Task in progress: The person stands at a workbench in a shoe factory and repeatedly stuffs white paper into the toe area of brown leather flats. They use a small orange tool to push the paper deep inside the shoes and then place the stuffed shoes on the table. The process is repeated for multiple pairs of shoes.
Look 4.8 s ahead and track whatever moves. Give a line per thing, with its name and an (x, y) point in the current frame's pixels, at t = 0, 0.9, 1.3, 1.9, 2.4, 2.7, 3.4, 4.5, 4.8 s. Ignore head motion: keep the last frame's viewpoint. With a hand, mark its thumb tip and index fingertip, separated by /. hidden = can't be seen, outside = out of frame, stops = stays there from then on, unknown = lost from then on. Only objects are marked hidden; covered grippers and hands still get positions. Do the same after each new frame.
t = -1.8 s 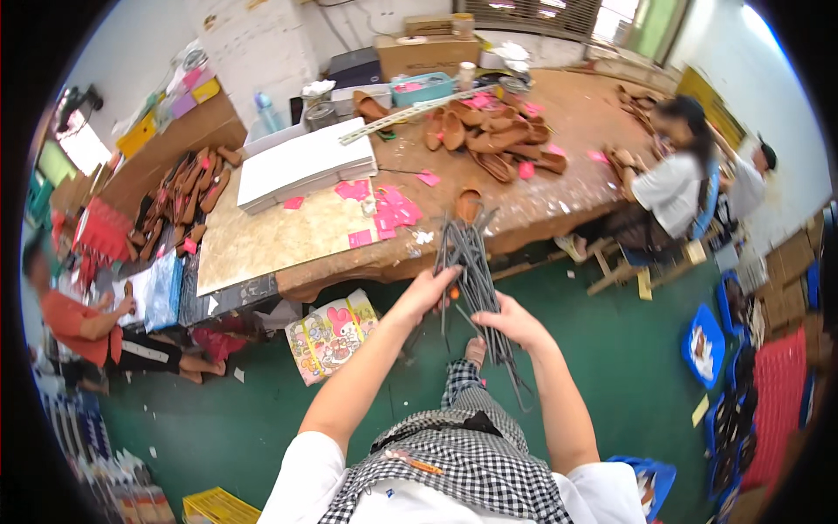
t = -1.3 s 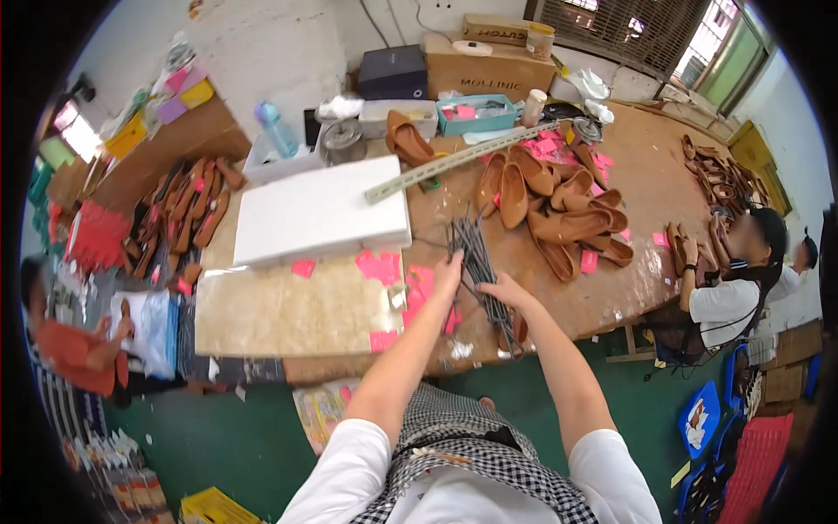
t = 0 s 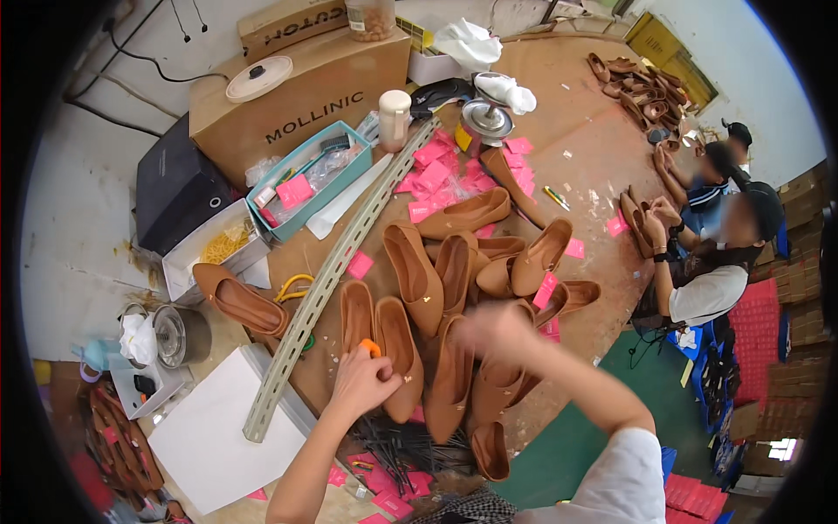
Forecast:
brown pointed flat shoe: (357, 318) (387, 455) (382, 449) (362, 503) outside outside outside stops
brown pointed flat shoe: (399, 356) (393, 398) (393, 398) (393, 384) outside (307, 518) stops
brown pointed flat shoe: (414, 275) (414, 275) (414, 275) (413, 347) outside (312, 508) hidden outside outside
brown pointed flat shoe: (511, 186) (499, 187) (481, 199) (480, 259) (480, 259) (480, 259) hidden hidden hidden
left hand: (397, 379)/(385, 380) (405, 455)/(380, 424) (374, 479)/(358, 459) (364, 515)/(354, 493) outside outside/(257, 523) outside outside (228, 451)/(199, 435)
right hand: (468, 338)/(472, 335) (489, 204)/(487, 197) (505, 231)/(507, 227) (423, 366)/(425, 337) outside/(333, 517) (336, 523)/(321, 502) (326, 509)/(320, 490) (307, 492)/(292, 479) (332, 497)/(320, 485)

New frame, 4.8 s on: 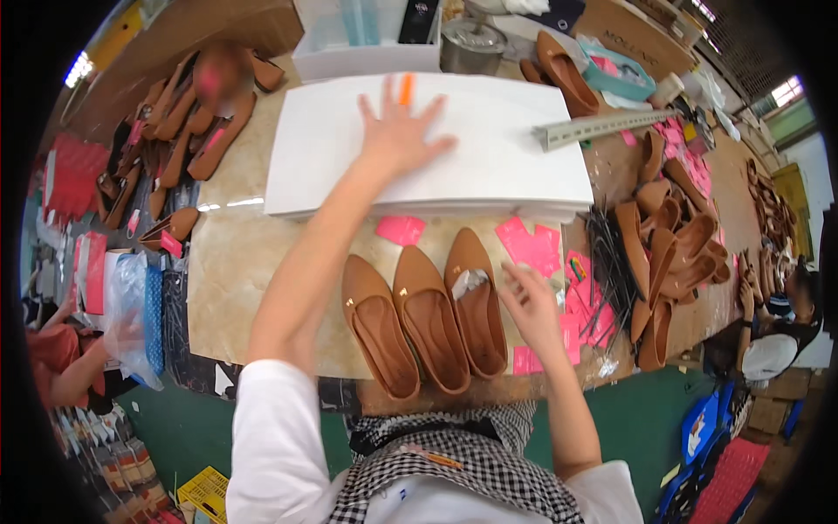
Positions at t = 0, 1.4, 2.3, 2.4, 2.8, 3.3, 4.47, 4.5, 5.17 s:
brown pointed flat shoe: (378, 327) (378, 327) (378, 327) (378, 327) (378, 327) (370, 317) (375, 280) (371, 276) (364, 294)
brown pointed flat shoe: (431, 318) (424, 308) (424, 339) stops
white stuffing paper: (426, 144) (424, 298) hidden hidden hidden hidden (423, 291) stops
white stuffing paper: hidden hidden (483, 311) (450, 355) (401, 266) (364, 309) (371, 253) (370, 250) (367, 260)
dark plastic stick: hidden hidden hidden hidden hidden hidden (429, 283) (429, 283) (387, 275)
left hand: (453, 145)/(447, 99) (463, 392)/(446, 388) (489, 399)/(491, 378) (448, 382)/(447, 359) (337, 313)/(353, 293) (425, 385)/(412, 376) (329, 303)/(372, 284) (327, 301)/(366, 280) (338, 330)/(353, 289)
right hand: (503, 298)/(508, 270) (427, 295)/(432, 254) (488, 292)/(459, 286) (446, 313)/(432, 309) (387, 295)/(380, 264) (372, 303)/(368, 280) (487, 313)/(490, 291) (463, 331)/(463, 306) (398, 332)/(395, 299)

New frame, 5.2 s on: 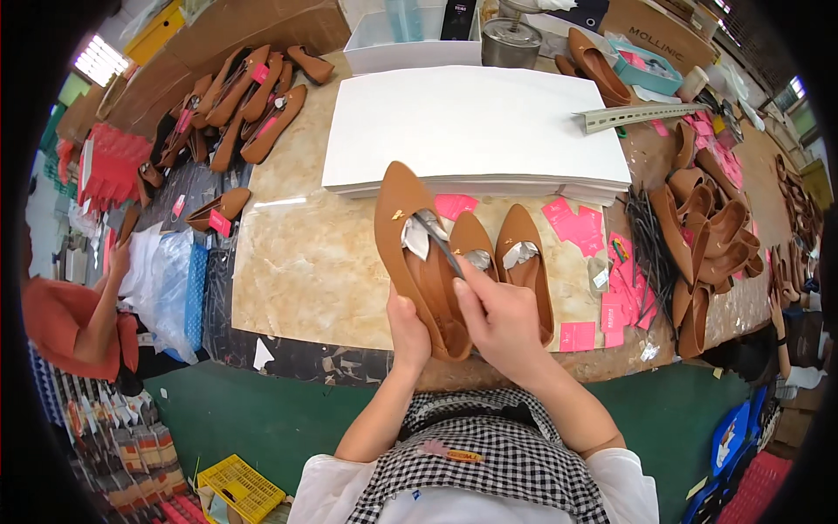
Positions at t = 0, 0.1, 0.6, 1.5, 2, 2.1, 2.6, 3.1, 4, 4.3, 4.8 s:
brown pointed flat shoe: (419, 262) (421, 263) (360, 253) (340, 277) stops
brown pointed flat shoe: (471, 242) (471, 242) (471, 242) (445, 250) (438, 248) (437, 249) (434, 256) (372, 277) stops
brown pointed flat shoe: (524, 269) (524, 269) (524, 269) (524, 269) (524, 269) (524, 269) (524, 269) (533, 280) (483, 260) stops
white stuffing paper: (520, 254) (520, 254) (520, 254) (520, 254) (520, 254) (520, 254) (520, 254) (520, 254) (465, 227) (469, 227) (470, 236)
white stuffing paper: (477, 259) (477, 259) (477, 259) (450, 226) (438, 228) (437, 228) (436, 234) (380, 245) stops
white stuffing paper: (422, 232) (424, 233) (359, 256) (337, 252) stops
dark plastic stick: (441, 246) (442, 250) (400, 266) (328, 293) stops
dark plastic stick: hidden hidden (643, 215) (447, 267) (457, 264) (455, 265) (436, 267) (377, 291) stops
dark plastic stick: hidden hidden hidden hidden hidden hidden hidden (636, 300) (533, 260) (516, 279) (505, 270)
left hand: (394, 290)/(408, 259) (391, 300)/(406, 266) (370, 272)/(334, 245) (422, 271)/(435, 254) (400, 278)/(429, 261) (397, 281)/(428, 262) (412, 291)/(431, 277) (484, 292)/(476, 256) (438, 266)/(475, 265) (443, 266)/(469, 261) (438, 277)/(464, 264)
right hand: (456, 289)/(454, 257) (453, 283)/(454, 253) (642, 226)/(646, 220) (500, 331)/(496, 304) (487, 315)/(477, 287) (482, 314)/(476, 285) (451, 307)/(454, 278) (644, 281)/(649, 289) (562, 294)/(571, 290) (543, 321)/(551, 308) (519, 308)/(516, 277)

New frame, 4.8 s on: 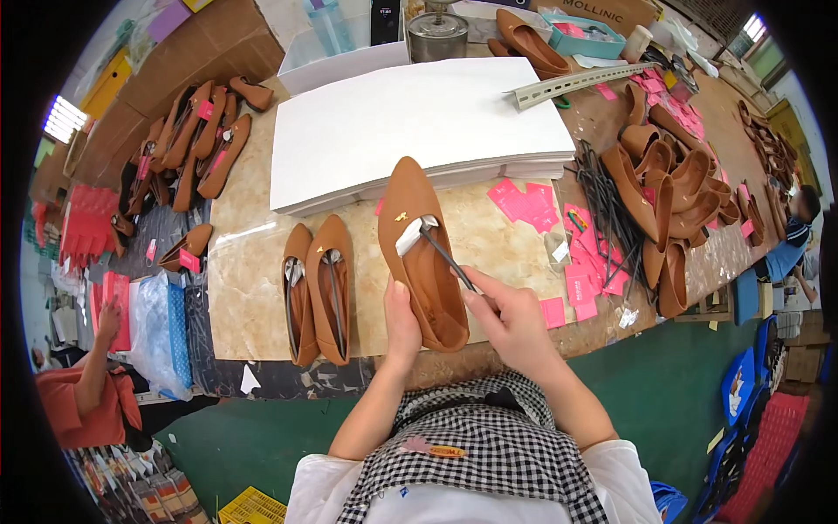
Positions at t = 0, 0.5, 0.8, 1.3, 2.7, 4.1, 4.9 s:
brown pointed flat shoe: (300, 295) (300, 295) (295, 286) (165, 272) hidden hidden hidden
brown pointed flat shoe: (330, 288) (330, 288) (337, 269) (187, 248) hidden hidden hidden
brown pointed flat shoe: (422, 255) (421, 291) (355, 306) (186, 271) hidden hidden hidden
brown pointed flat shoe: hidden hidden hidden hidden hidden (659, 154) (378, 280)
white stuffing paper: (415, 233) (441, 277) (375, 276) (213, 249) hidden hidden hidden
white stuffing paper: (331, 257) (331, 257) (342, 257) (186, 243) hidden hidden hidden
white stuffing paper: (293, 270) (293, 270) (298, 268) (164, 269) hidden hidden hidden
dark plastic stick: (291, 312) (291, 312) (235, 305) (164, 294) hidden hidden hidden
dark plastic stick: (337, 299) (337, 299) (276, 290) (194, 275) hidden hidden hidden
dark plastic stick: (449, 261) (439, 316) (366, 312) (225, 292) hidden hidden hidden
left hand: (389, 279)/(416, 261) (429, 318)/(404, 284) (354, 315)/(335, 292) (213, 289)/(197, 277) (615, 179)/(631, 172) (646, 175)/(644, 151) (392, 274)/(375, 242)
right hand: (469, 296)/(462, 266) (490, 306)/(485, 270) (462, 320)/(453, 305) (458, 318)/(449, 311) (610, 385)/(614, 378) (604, 391)/(609, 379) (639, 246)/(650, 237)

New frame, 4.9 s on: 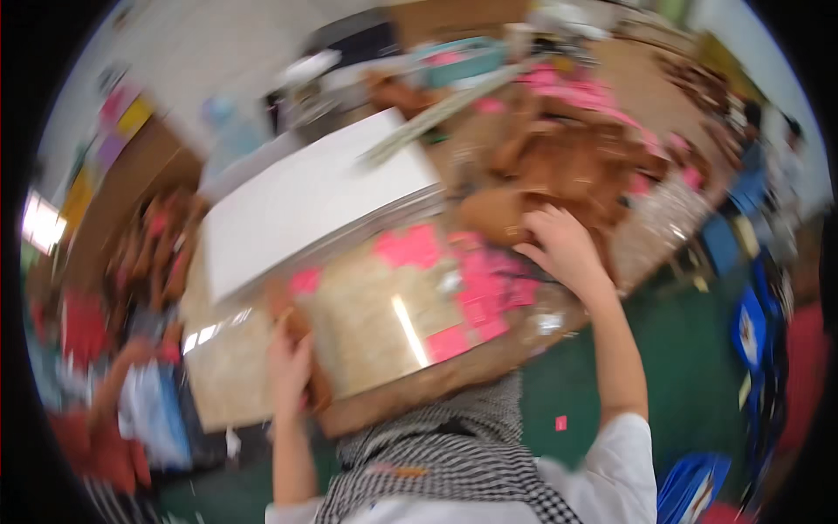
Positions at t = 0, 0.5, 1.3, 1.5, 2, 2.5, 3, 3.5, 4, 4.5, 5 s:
brown pointed flat shoe: (299, 343) (308, 344) (255, 364) stops
brown pointed flat shoe: (504, 216) (342, 324) (348, 327) (332, 330) (240, 337) stops
brown pointed flat shoe: (595, 263) (595, 263) (607, 258) (602, 254) (533, 273) (327, 309) stops
brown pointed flat shoe: hidden hidden (593, 202) (592, 200) (548, 209) (372, 325) (354, 323) (375, 311) (379, 316) stops
white stuffing paper: hidden hidden hidden hidden hidden (288, 214) (336, 343) (368, 322) hidden hidden hidden
white stuffing paper: hidden hidden hidden hidden hidden hidden hidden hidden hidden (368, 313) (331, 295)
left hand: (308, 336)/(292, 313) (303, 358)/(291, 337) (331, 341)/(319, 318) (316, 350)/(309, 328) (302, 353)/(281, 337) (293, 212)/(285, 198) (328, 329)/(311, 308) (436, 399)/(422, 388) (394, 324)/(382, 316) (390, 376)/(393, 358) (307, 321)/(312, 298)
right hand: (525, 250)/(532, 236) (395, 308)/(391, 292) (620, 233)/(616, 234) (608, 220)/(607, 222) (585, 249)/(575, 239) (374, 329)/(370, 299) (369, 335)/(377, 284) (390, 324)/(372, 307) (390, 302)/(389, 277) (413, 304)/(414, 281) (330, 316)/(330, 277)

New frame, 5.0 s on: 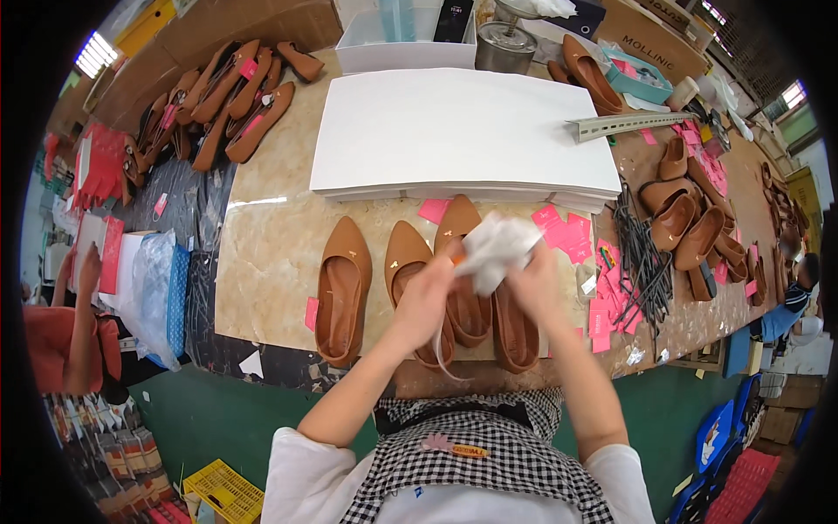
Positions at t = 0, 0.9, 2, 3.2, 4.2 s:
brown pointed flat shoe: (410, 269) (410, 269) (392, 276) (391, 284) (437, 257)
white stuffing paper: (495, 250) (462, 248) stops
white stuffing paper: hidden (463, 128) (421, 326) (367, 256) (425, 228)
dark plastic stick: hidden hidden hidden (669, 274) (639, 217)
left hand: (452, 267)/(461, 241) (472, 127)/(467, 92) (458, 362)/(450, 354) (355, 292)/(372, 276) (396, 267)/(425, 254)
right hand: (487, 273)/(495, 228) (503, 285)/(502, 261) (436, 304)/(414, 292) (688, 266)/(685, 260) (649, 242)/(660, 216)

